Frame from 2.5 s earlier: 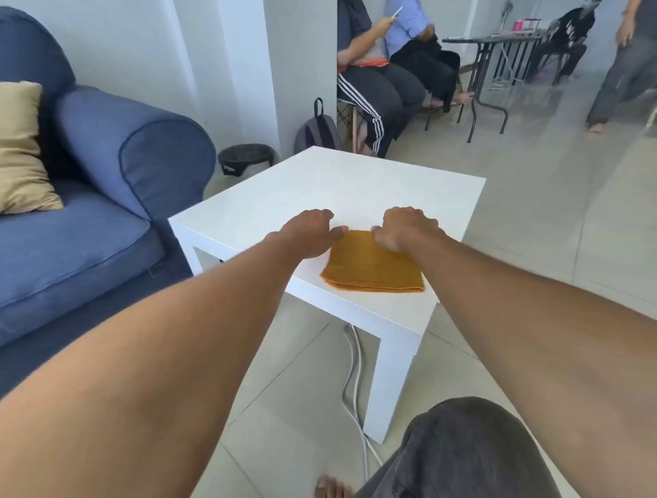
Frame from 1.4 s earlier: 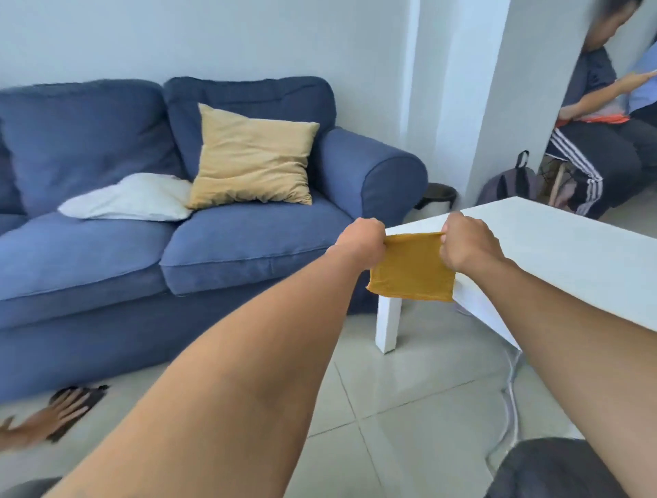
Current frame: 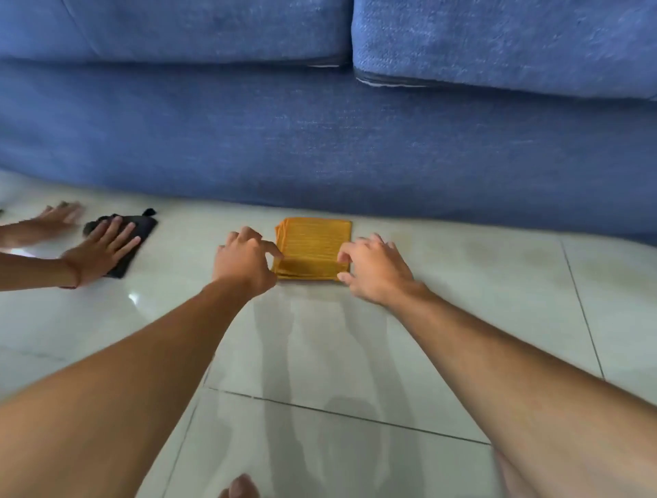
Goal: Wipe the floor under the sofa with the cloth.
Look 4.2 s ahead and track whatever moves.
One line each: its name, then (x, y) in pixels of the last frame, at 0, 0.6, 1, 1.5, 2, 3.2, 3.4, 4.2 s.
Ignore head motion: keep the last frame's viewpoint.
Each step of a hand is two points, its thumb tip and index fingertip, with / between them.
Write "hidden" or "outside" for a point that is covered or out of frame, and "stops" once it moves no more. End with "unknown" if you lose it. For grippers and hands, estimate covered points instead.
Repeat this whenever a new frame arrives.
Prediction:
folded yellow-orange cloth: (313, 249) (331, 246) (294, 282) (349, 268) (276, 317) (311, 342) (281, 303) (429, 317)
left hand: (270, 269)/(279, 248) (364, 249)/(358, 223) (326, 277)/(317, 250) (385, 273)/(379, 246) (314, 309)/(305, 279) (347, 345)/(340, 309) (317, 298)/(309, 270) (469, 337)/(461, 302)
right hand: (343, 274)/(344, 264) (393, 321)/(393, 299) (412, 321)/(414, 299) (420, 326)/(422, 299) (424, 341)/(426, 314) (446, 352)/(448, 324) (452, 351)/(454, 323) (516, 371)/(517, 341)

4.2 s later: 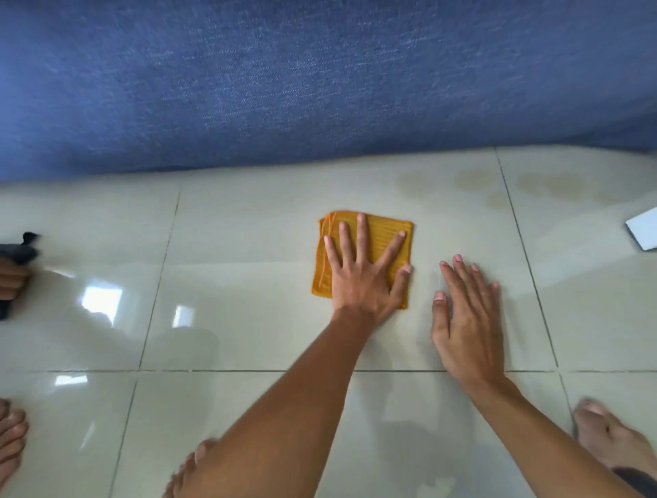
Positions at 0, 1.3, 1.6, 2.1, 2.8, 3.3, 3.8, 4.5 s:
folded yellow-orange cloth: (362, 259) (418, 234) (379, 306) (364, 209) (495, 269) (424, 222) (512, 171) (576, 272)
left hand: (402, 272)/(394, 238) (459, 245)/(455, 213) (411, 315)/(407, 278) (399, 208)/(390, 179) (537, 292)/(537, 254) (462, 227)/(454, 194) (559, 179)/(559, 151) (631, 301)/(638, 265)
right hand: (445, 297)/(449, 267) (502, 299)/(500, 268) (530, 318)/(527, 287) (540, 312)/(546, 283) (604, 319)/(608, 290) (599, 323)/(613, 295) (598, 322)/(612, 295) outside

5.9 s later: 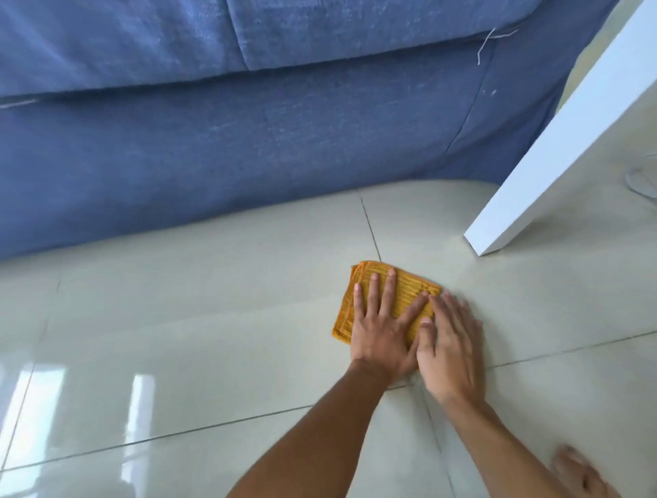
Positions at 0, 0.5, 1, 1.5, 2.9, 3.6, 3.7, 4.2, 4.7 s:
folded yellow-orange cloth: (386, 308) (214, 369) (56, 369) (164, 267) (351, 333) (76, 361) (78, 342) (192, 263) (342, 243)
left hand: (424, 325)/(421, 291) (244, 367)/(236, 330) (100, 353)/(90, 322) (206, 255)/(195, 230) (382, 345)/(380, 306) (119, 348)/(109, 315) (119, 322)/(109, 293) (227, 254)/(216, 227) (383, 246)/(375, 218)
right hand: (430, 321)/(436, 299) (285, 345)/(299, 317) (245, 339)/(258, 315) (255, 333)/(265, 306) (395, 336)/(405, 311) (210, 339)/(227, 312) (209, 332)/(225, 305) (293, 311)/(306, 286) (440, 328)/(453, 305)

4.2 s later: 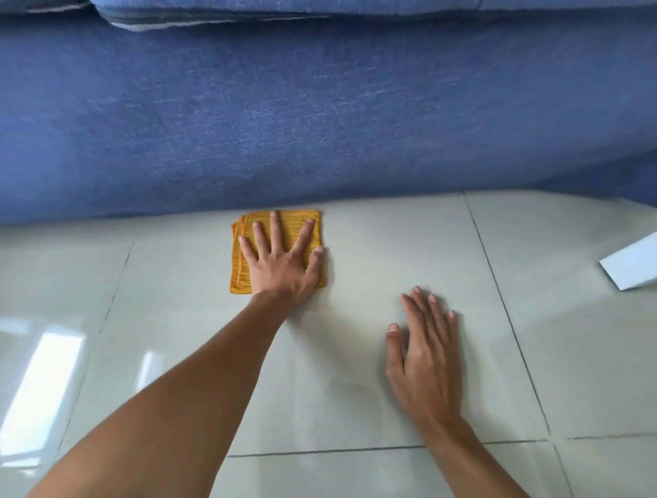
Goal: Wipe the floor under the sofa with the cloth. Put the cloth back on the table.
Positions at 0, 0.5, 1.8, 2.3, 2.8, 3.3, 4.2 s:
folded yellow-orange cloth: (278, 252) (452, 252) (412, 408) (413, 418) (542, 404) hidden hidden
left hand: (318, 247)/(307, 215) (506, 263)/(493, 229) (392, 359)/(395, 310) (377, 359)/(378, 347) (435, 343)/(450, 334) unknown
right hand: (401, 326)/(412, 298) (588, 376)/(599, 349) (448, 358)/(456, 334) (476, 371)/(466, 357) outside unknown

